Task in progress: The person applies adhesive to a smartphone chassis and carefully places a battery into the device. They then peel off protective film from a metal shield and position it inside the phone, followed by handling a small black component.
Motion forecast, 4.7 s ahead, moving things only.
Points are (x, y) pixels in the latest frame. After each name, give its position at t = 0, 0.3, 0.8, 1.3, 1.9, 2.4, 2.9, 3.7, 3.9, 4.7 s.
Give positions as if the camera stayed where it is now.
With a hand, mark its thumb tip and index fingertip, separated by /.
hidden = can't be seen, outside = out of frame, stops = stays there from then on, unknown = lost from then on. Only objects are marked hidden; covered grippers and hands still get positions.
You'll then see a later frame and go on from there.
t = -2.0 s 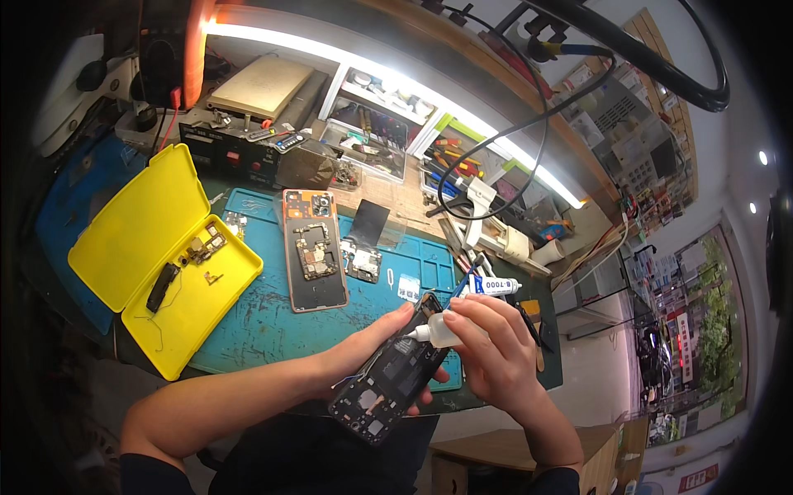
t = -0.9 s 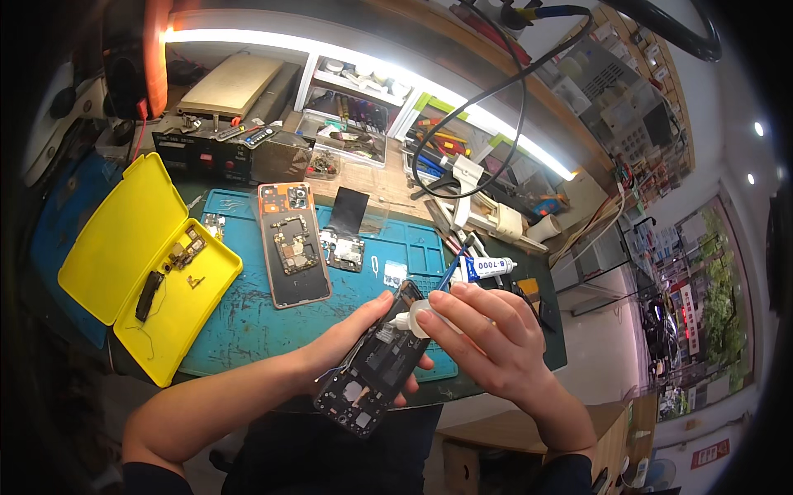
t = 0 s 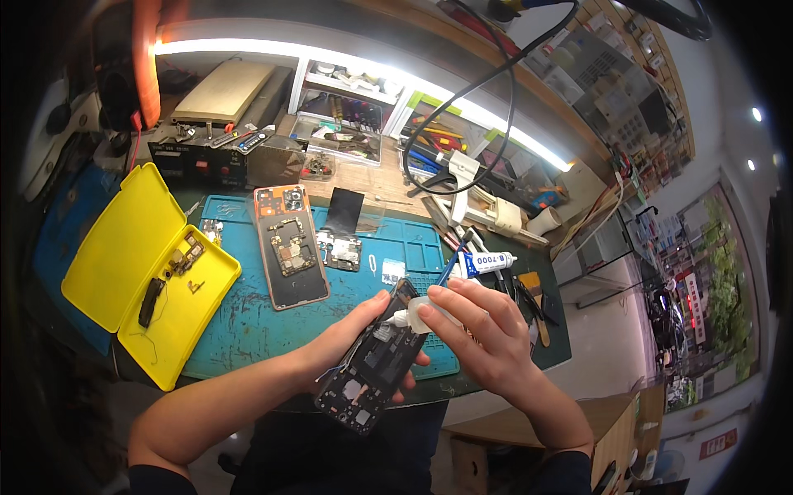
black smartphone chassis: (374, 356) (376, 356) (378, 381) (355, 322) (353, 312) (353, 306) (353, 310) (334, 312) (330, 320) (312, 309)
small translucent squeeze bottle: (418, 316) (446, 307) (407, 239) stops
flat black phone battery: (384, 348) (387, 344) (391, 373) (359, 310) hidden hidden hidden hidden hidden hidden
left hand: (383, 291)/(423, 335) (385, 293)/(422, 331) (399, 322)/(424, 367) (337, 260)/(389, 294) (336, 259)/(366, 283) (351, 270)/(360, 278) (341, 276)/(349, 272) (299, 267)/(316, 289) (304, 276)/(316, 299) (316, 274)/(330, 313)
right hand: (446, 328)/(428, 304) (443, 327)/(454, 278) (403, 255)/(418, 221) (415, 265)/(416, 267) (359, 311)/(364, 311) (342, 304)/(352, 301) (353, 309)/(359, 309) (342, 339)/(356, 343) (337, 341)/(346, 360) (321, 322)/(320, 344)

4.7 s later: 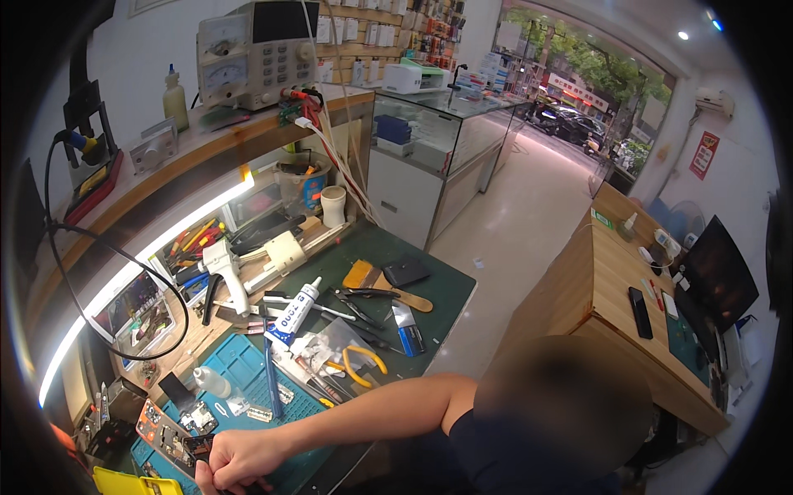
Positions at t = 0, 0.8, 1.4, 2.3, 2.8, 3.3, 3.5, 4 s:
black smartphone chassis: (217, 476) (218, 477) (218, 477) (213, 482) (176, 461) (201, 436) (206, 444) (216, 443)
flat black phone battery: hidden hidden hidden hidden (175, 468) (209, 454) (217, 457) (230, 455)
left hand: (195, 456)/(240, 461) (195, 460)/(239, 472) (197, 461)/(245, 476) (168, 473)/(188, 437) outside/(137, 461) (178, 453)/(150, 430) (206, 455)/(188, 434) (213, 461)/(214, 454)

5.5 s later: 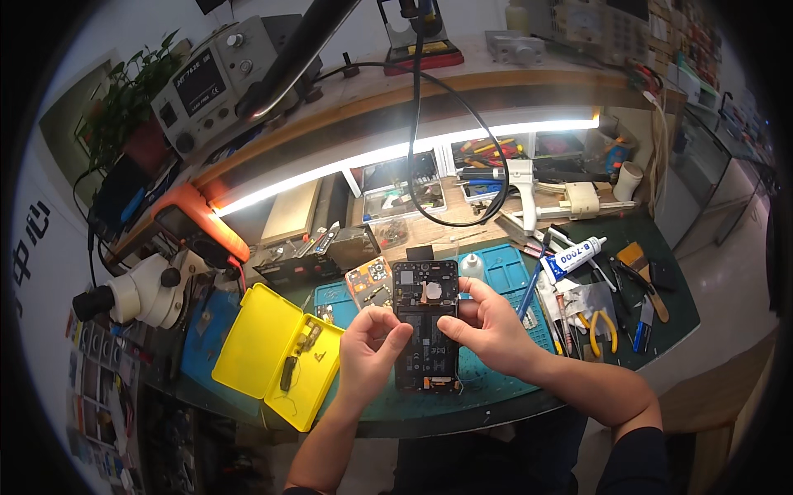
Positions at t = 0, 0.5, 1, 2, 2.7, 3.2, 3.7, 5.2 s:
black smartphone chassis: (426, 327) (419, 335) (415, 334) (430, 361) (430, 365) (429, 364) (432, 360) (419, 327)
small translucent squeeze bottle: (472, 270) (472, 270) (472, 270) (443, 332) (425, 337) (419, 338) (435, 327) (470, 274)
flat black phone battery: (428, 346) (417, 354) (411, 353) (425, 375) (426, 378) (426, 377) (428, 374) hidden
left hand: (409, 332)/(397, 329) (394, 324)/(414, 309) (381, 307)/(441, 307) (409, 317)/(469, 333) (411, 319)/(468, 346) (410, 318)/(464, 346) (411, 316)/(468, 334) (389, 316)/(448, 329)
right hand: (442, 322)/(438, 290) (441, 326)/(432, 298) (438, 329)/(442, 323) (472, 338)/(441, 315) (451, 341)/(423, 332) (436, 365)/(422, 336) (462, 329)/(431, 313) (414, 355)/(426, 355)

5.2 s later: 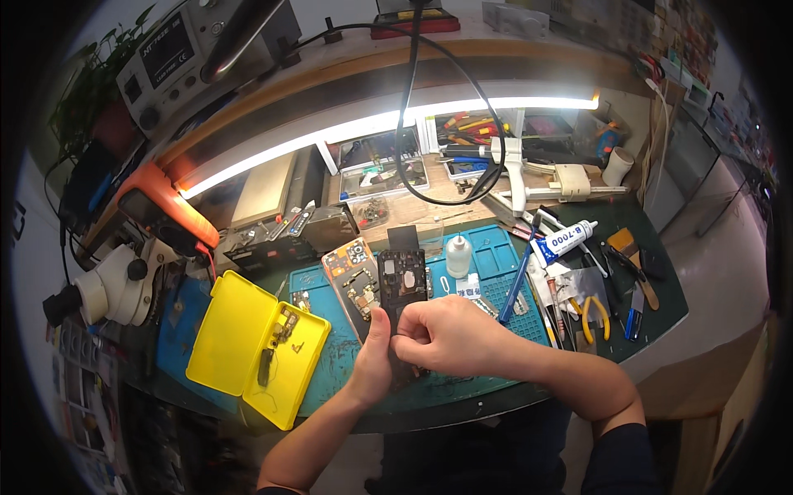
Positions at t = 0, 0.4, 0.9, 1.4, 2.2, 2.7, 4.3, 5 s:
black smartphone chassis: (404, 314) (401, 314) (402, 315) (408, 319) (407, 321) (407, 321) (368, 306) (381, 310)
flat black phone battery: hidden (396, 323) (398, 329) (400, 327) (404, 324) (404, 324) (374, 321) (385, 322)
left hand: (371, 304)/(435, 316) (372, 305)/(428, 311) (368, 304)/(428, 303) (372, 304)/(431, 336) (373, 310)/(426, 319) (376, 311)/(428, 318) (323, 297)/(390, 282) (346, 301)/(398, 294)
right hand: (401, 346)/(412, 345) (398, 351)/(415, 352) (392, 366)/(428, 355) (401, 351)/(418, 357) (403, 348)/(418, 357) (404, 347)/(422, 359) (402, 322)/(425, 302) (408, 316)/(423, 307)

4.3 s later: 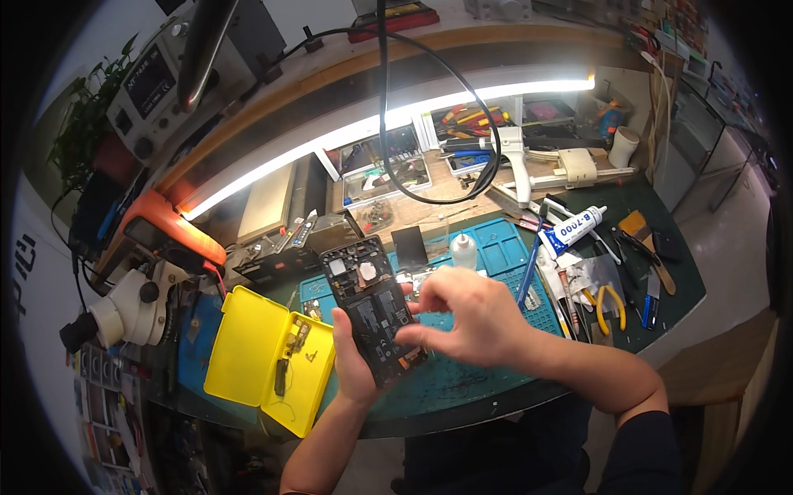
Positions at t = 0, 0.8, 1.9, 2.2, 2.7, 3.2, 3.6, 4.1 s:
black smartphone chassis: (375, 312) (389, 315) (384, 319) (389, 318) (385, 314) (408, 315) (406, 316) (400, 314)
flat black phone battery: (383, 327) (394, 327) (387, 332) (391, 331) (389, 327) (408, 319) stops
left hand: (330, 306)/(397, 286) (353, 308)/(406, 297) (340, 300)/(411, 300) (343, 299)/(411, 297) (342, 296)/(408, 291) (377, 310)/(426, 296) (384, 316)/(420, 296) (380, 319)/(415, 296)
right hand: (410, 326)/(433, 304) (417, 319)/(432, 309) (421, 322)/(434, 326) (424, 324)/(436, 326) (421, 304)/(435, 309) (402, 356)/(426, 351) (408, 357)/(428, 360) (409, 358)/(431, 360)

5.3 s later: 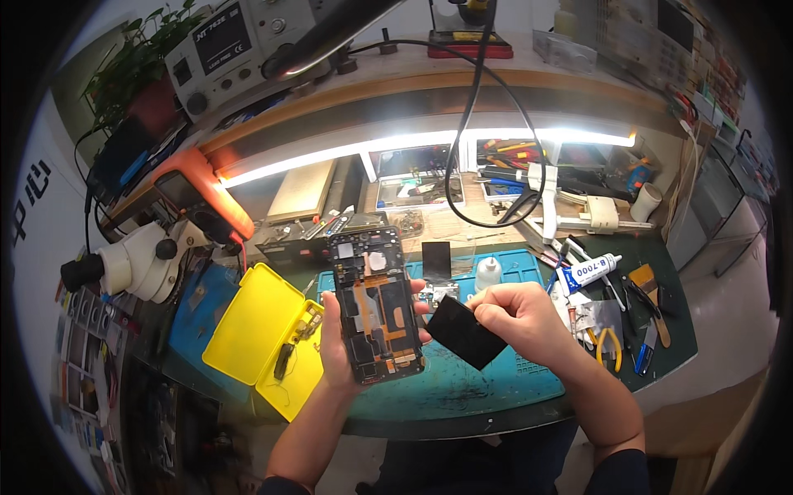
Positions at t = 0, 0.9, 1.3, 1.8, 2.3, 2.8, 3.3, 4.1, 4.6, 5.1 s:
black smartphone chassis: (377, 307) (387, 315) (390, 314) (413, 323) (403, 317) (408, 311) (424, 315) stops
flat black phone battery: (466, 332) (472, 368) (476, 367) (540, 266) (535, 275) stops
left hand: (317, 289)/(396, 269) (316, 295)/(413, 277) (319, 296)/(418, 284) (346, 295)/(441, 284) (341, 292)/(429, 274) (345, 290)/(428, 274) (382, 292)/(443, 286) (386, 293)/(442, 282) stops
right hand: (478, 311)/(483, 328) (471, 375)/(463, 346) (477, 376)/(464, 344) (545, 249)/(549, 237) (548, 254)/(556, 247) (464, 301)/(464, 304) (465, 304)/(468, 307) (471, 301)/(471, 315) (466, 305)/(465, 305) (466, 304)/(468, 315)

